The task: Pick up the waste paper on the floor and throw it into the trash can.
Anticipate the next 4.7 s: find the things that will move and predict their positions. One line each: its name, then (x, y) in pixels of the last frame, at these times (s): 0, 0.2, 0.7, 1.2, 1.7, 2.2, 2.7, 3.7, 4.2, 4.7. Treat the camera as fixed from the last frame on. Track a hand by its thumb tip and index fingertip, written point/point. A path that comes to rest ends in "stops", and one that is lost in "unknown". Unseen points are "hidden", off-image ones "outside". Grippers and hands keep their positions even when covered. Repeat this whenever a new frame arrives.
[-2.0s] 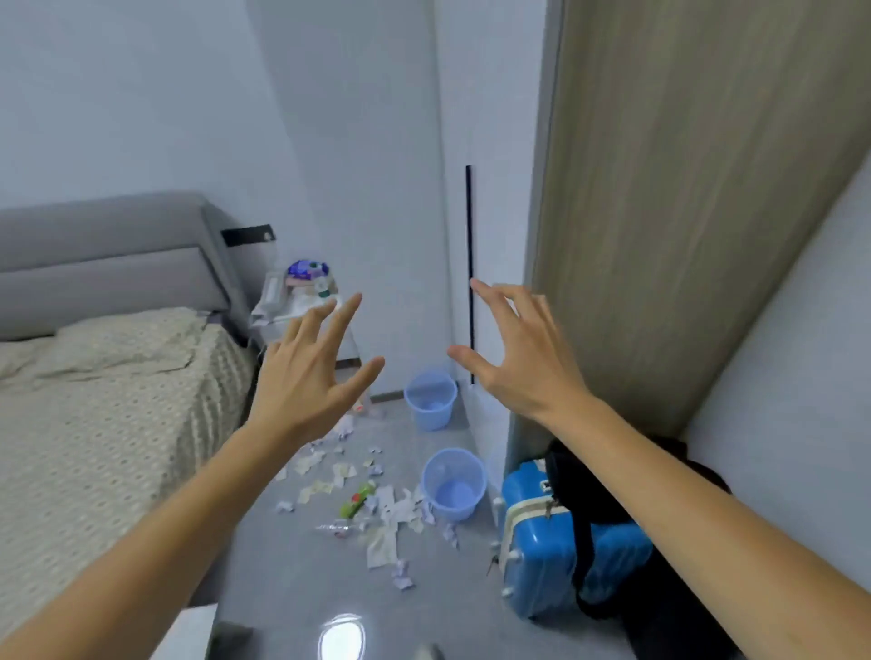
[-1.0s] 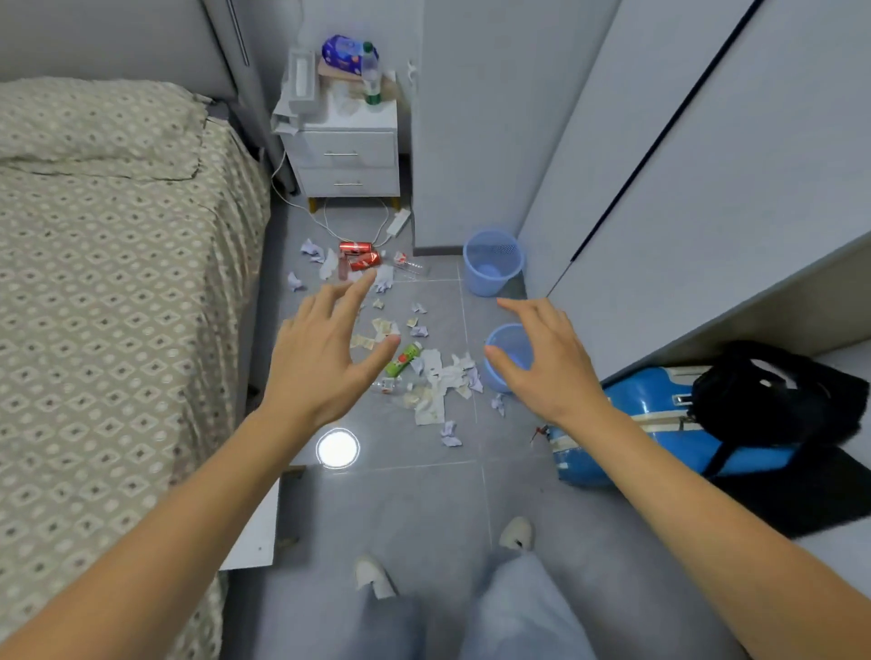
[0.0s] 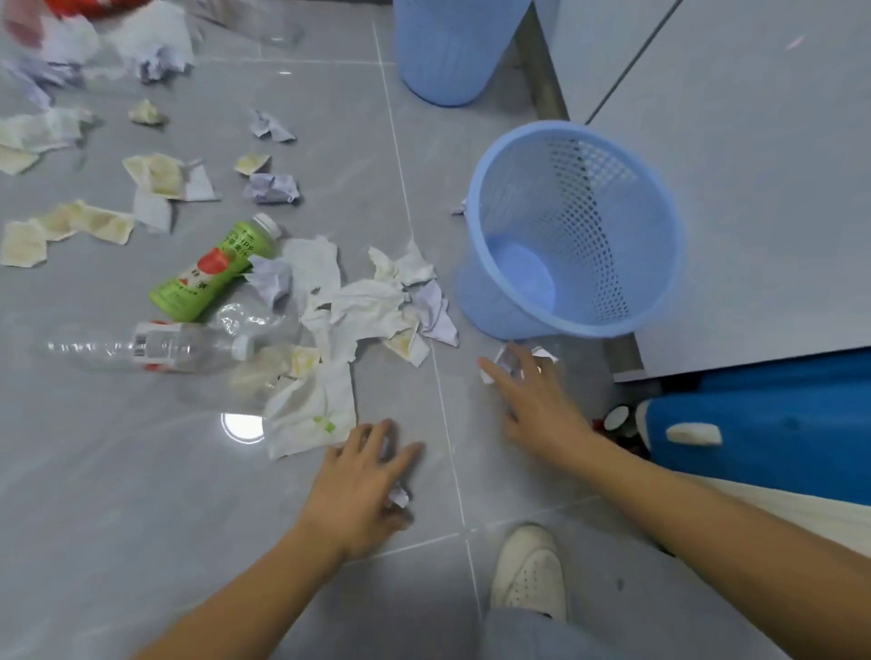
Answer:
crumpled lilac paper: (396, 487) (432, 429) (575, 200) hidden hidden hidden hidden hidden hidden hidden
crumpled lilac printed paper: (504, 363) (504, 390) (648, 219) hidden hidden hidden hidden hidden hidden hidden
white napkin with green logo: (310, 412) (310, 412) (310, 412) (310, 412) (335, 410) (312, 365) (576, 209) (540, 248) stops
crumpled white tissue: (361, 313) (361, 313) (361, 313) (361, 313) (361, 313) (358, 304) (627, 218) hidden hidden hidden
small white tissue wad: (400, 267) (400, 267) (400, 267) (400, 267) (400, 267) (400, 267) (400, 275) (400, 291) (389, 313) (557, 176)
clear plastic wrapper: (252, 347) (252, 347) (252, 347) (252, 347) (252, 347) (252, 347) (252, 347) (252, 347) (246, 351) (379, 254)
left hand: (404, 527)/(414, 456) (392, 506)/(413, 465) (597, 223)/(587, 174) (367, 327)/(355, 309) (319, 462)/(331, 414) (304, 379)/(305, 371) (545, 229)/(568, 190) (299, 433)/(315, 365) (275, 408)/(280, 403) (390, 247)/(406, 244)
right hand: (517, 414)/(487, 363) (509, 407)/(499, 398) (629, 216)/(638, 188) (414, 343)/(404, 327) (362, 341)/(334, 300) (380, 314)/(364, 299) (604, 242)/(611, 202) (416, 308)/(393, 265) (412, 318)/(398, 307) (571, 193)/(559, 157)

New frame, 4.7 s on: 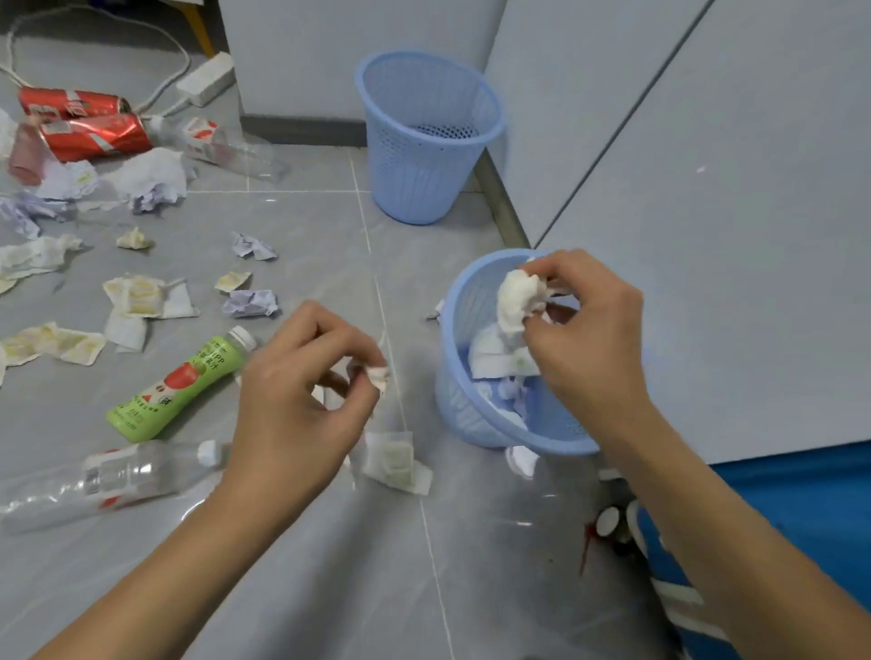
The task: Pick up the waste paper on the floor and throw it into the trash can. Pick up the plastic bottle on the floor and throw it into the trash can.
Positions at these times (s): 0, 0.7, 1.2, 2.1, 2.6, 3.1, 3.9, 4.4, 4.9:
green drink bottle: (181, 382) (181, 382) (181, 382) (181, 382) (181, 382) (181, 382) (181, 382) (181, 382) (210, 375)
clear plastic water bottle: (109, 480) (109, 480) (109, 480) (109, 480) (109, 480) (109, 480) (109, 480) (109, 480) (132, 479)
clear plastic wrapper: (357, 384) (464, 357) (510, 345) (510, 345) hidden hidden hidden hidden hidden
long stained white tissue: (396, 463) (396, 463) (358, 442) (594, 301) hidden hidden hidden hidden hidden
white tissue with lilac paper wad: (276, 386) (276, 386) (292, 383) (461, 280) hidden hidden hidden hidden hidden
left hand: (367, 373)/(383, 372) (520, 327)/(537, 302) (285, 440)/(295, 376) (464, 288)/(469, 274) (531, 339)/(524, 310) outside unknown
right hand: (535, 314)/(521, 286) (624, 344)/(613, 320) (359, 494)/(343, 432) (623, 311)/(613, 298) (608, 335)/(595, 321) (134, 601)/outside unknown

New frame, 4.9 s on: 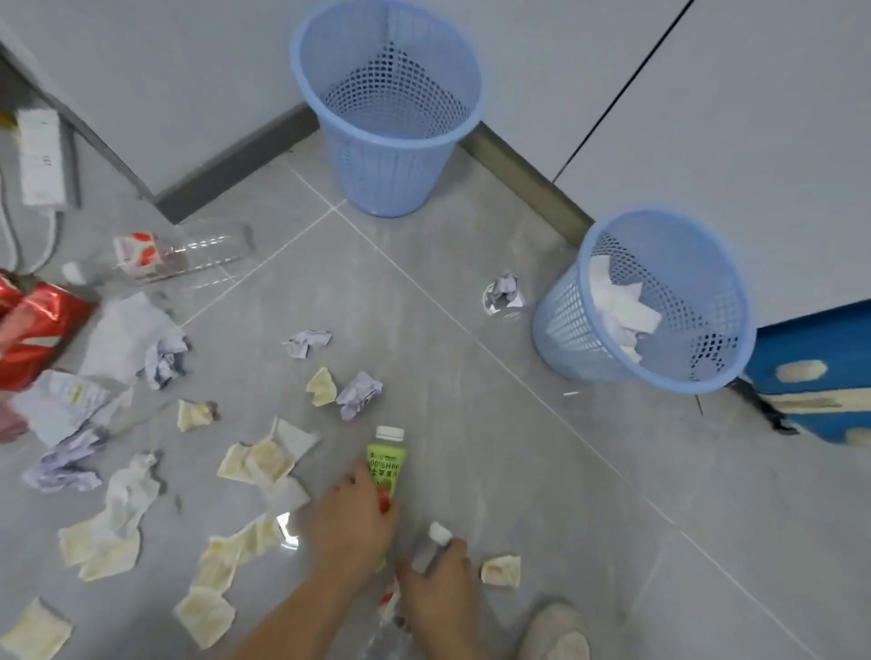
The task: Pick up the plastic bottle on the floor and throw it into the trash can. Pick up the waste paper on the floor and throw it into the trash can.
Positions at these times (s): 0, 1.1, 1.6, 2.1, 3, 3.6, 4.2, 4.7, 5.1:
green drink bottle: (384, 479) (364, 123) (387, 137) stops
clear plastic water bottle: (406, 588) (423, 78) (423, 120) stops
crumpled pale lilac paper: outside outside outside outside (569, 357) hidden hidden hidden hidden
yellow-stained paper scrap: (501, 572) (501, 572) (501, 572) (494, 568) (709, 333) hidden hidden hidden hidden
yellow-stained paper strip: (212, 588) (212, 588) (212, 588) (212, 588) (212, 588) (212, 588) (214, 583) (214, 579) (261, 607)
lilac paper wad with yellow scrap: (354, 395) (354, 395) (354, 395) (354, 395) (354, 395) (354, 395) (354, 395) (321, 392) (355, 390)
left hand: (395, 502)/(367, 493) (390, 79)/(356, 51) (289, 262)/(260, 238) outside (664, 313)/(603, 344) (513, 337)/(468, 312) (242, 600)/(203, 582) (225, 613)/(188, 593) (242, 630)/(239, 585)
right hand: (398, 557)/(437, 557) (432, 62)/(444, 45) (497, 389)/(486, 361) (458, 613)/(473, 555) (731, 301)/(751, 298) (580, 273)/(562, 242) (458, 317)/(472, 310) (349, 427)/(303, 408) (377, 416)/(352, 412)

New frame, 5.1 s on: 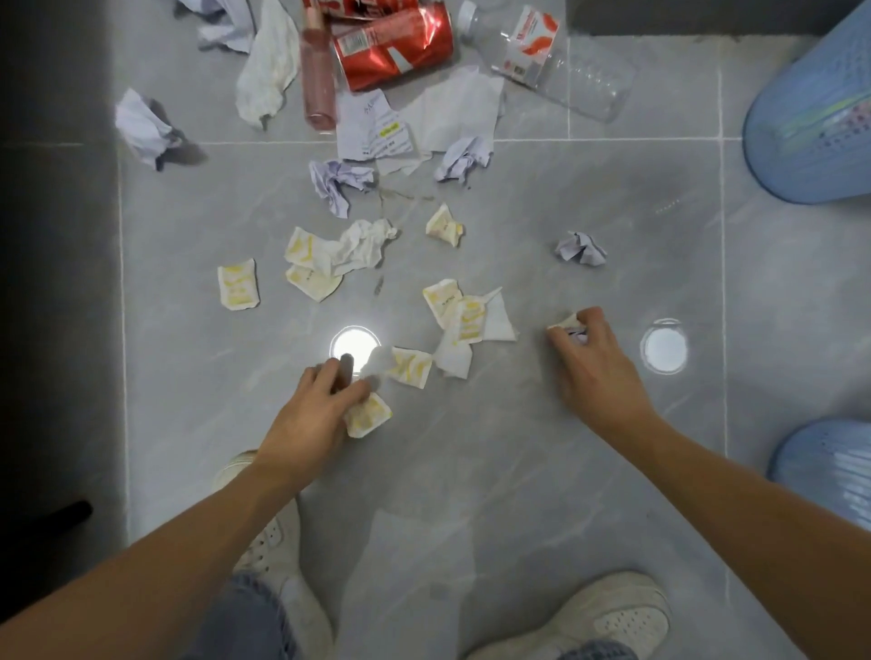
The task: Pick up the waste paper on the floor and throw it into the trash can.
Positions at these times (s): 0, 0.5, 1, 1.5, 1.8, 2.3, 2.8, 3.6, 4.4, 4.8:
yellow-stained paper strip: (365, 414) (808, 504) hidden hidden hidden hidden hidden hidden hidden hidden
lilac paper wad with yellow scrap: (573, 328) outside outside hidden hidden hidden hidden hidden hidden hidden
small crumpled lilac scrap: (581, 249) (581, 249) (581, 249) (581, 249) (541, 259) (572, 305) (625, 383) hidden hidden hidden
square yellow-stained paper: (238, 284) (238, 284) (238, 284) (238, 284) (236, 284) (272, 289) (407, 351) hidden hidden hidden
small yellow paper wad: (444, 226) (444, 226) (444, 226) (444, 226) (444, 226) (423, 216) hidden hidden hidden hidden
small yellow-stained paper square: (410, 366) (410, 366) (410, 366) (410, 366) (410, 366) (410, 366) (410, 366) (410, 366) (424, 371) (428, 362)
white and yellow tissue bunch: (467, 321) (467, 321) (467, 321) (467, 321) (467, 321) (467, 321) (467, 321) (467, 321) (457, 327) (542, 334)
left hand: (348, 418)/(370, 386) (765, 510)/(843, 499) outside (409, 366)/(384, 310) (270, 300)/(234, 242) (248, 299)/(266, 271) (408, 361)/(417, 351) (804, 547)/(773, 462) (420, 384)/(429, 349) (418, 362)/(421, 354)
right hand: (575, 368)/(558, 344) outside outside (622, 306)/(638, 258) (535, 275)/(538, 255) (432, 254)/(412, 232) (622, 375)/(609, 359) outside (455, 323)/(444, 301) (561, 324)/(573, 321)

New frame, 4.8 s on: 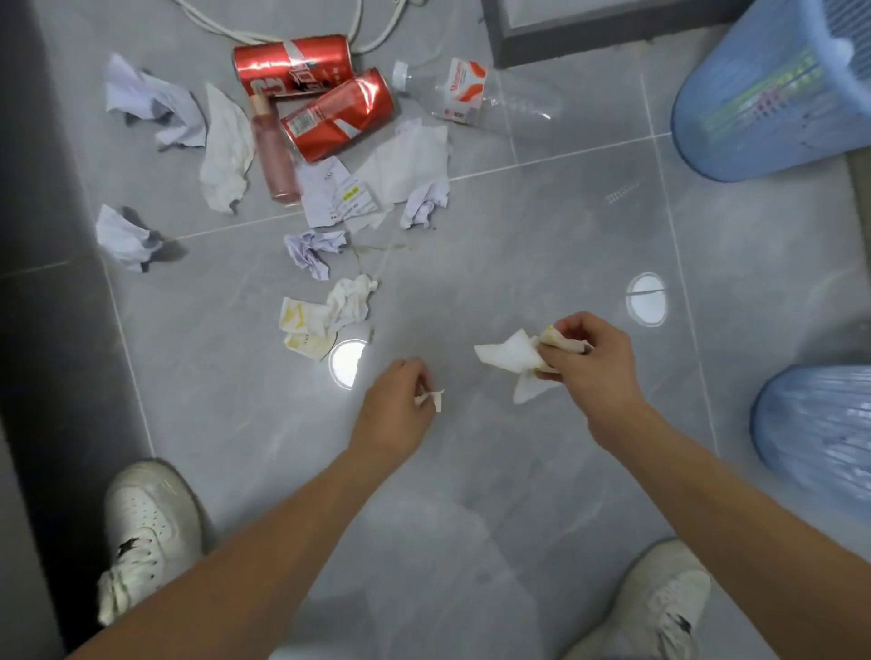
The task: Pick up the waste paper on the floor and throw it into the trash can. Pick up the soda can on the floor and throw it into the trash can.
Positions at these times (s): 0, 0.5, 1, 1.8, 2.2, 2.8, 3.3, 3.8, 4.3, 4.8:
red soda can: (293, 65) (293, 65) (293, 65) (293, 65) (293, 65) (293, 65) (293, 65) (293, 65) (293, 65) (319, 59)
dented red soda can: (339, 114) (339, 114) (339, 114) (339, 114) (339, 114) (339, 114) (339, 114) (339, 114) (339, 114) (337, 132)
small yellow-stained paper square: (431, 399) outside hidden hidden hidden hidden hidden hidden hidden hidden
white and yellow tissue bunch: (528, 358) outside hidden hidden hidden hidden hidden hidden hidden hidden
crumpled yellow-stained tissues: (325, 316) (325, 316) (325, 316) (316, 316) (341, 360) outside hidden hidden hidden hidden
white tissue with lilac scrap: (410, 169) (410, 169) (410, 169) (389, 164) (443, 272) outside outside hidden hidden hidden
left hand: (423, 401)/(425, 395) outside (778, 462)/(748, 414) (340, 362)/(354, 314) (337, 382)/(351, 368) outside outside unknown
right hand: (542, 347)/(552, 345) outside outside (401, 217)/(376, 167) (472, 279)/(471, 274) outside outside outside outside (373, 140)/(353, 106)

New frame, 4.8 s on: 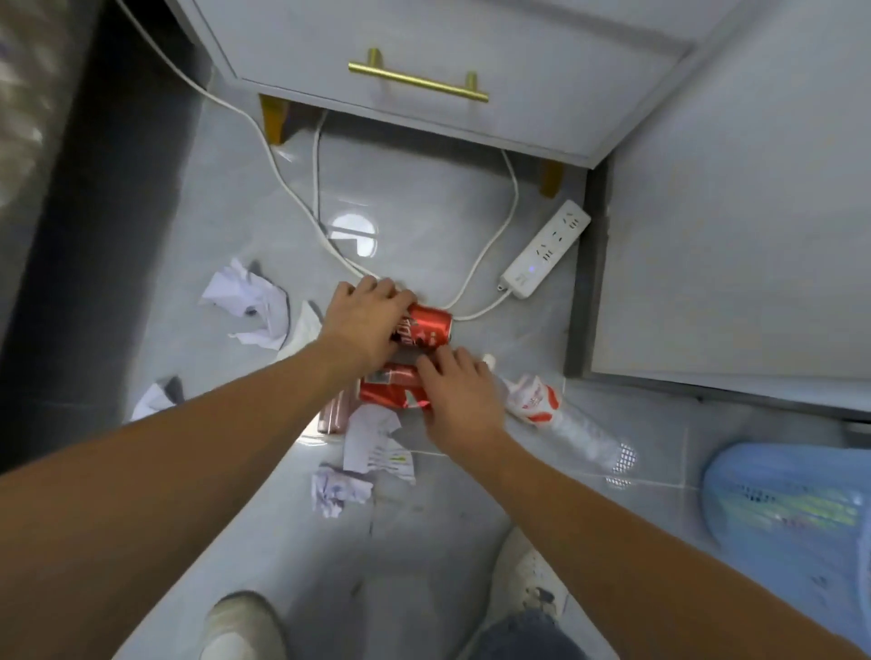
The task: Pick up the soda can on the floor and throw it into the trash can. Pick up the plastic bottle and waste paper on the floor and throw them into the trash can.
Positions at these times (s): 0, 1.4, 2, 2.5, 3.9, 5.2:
clear bottle with red and white label: (558, 415) (558, 415) (558, 415) (516, 417) outside hidden
red soda can: (415, 325) outside hidden hidden hidden hidden
dented red soda can: (404, 386) outside hidden hidden hidden hidden
pale lilac paper ball: (152, 401) (152, 401) (152, 401) (152, 401) (152, 401) (203, 428)
printed paper with yellow mark: (376, 442) (376, 442) (376, 442) (376, 442) (376, 442) (359, 505)
left hand: (402, 344)/(410, 296) outside (454, 547)/(456, 525) (364, 397)/(325, 369) outside (206, 442)/(207, 446)
right hand: (435, 420)/(429, 379) outside (639, 576)/(649, 527) (507, 444)/(530, 397) outside (365, 512)/(360, 519)

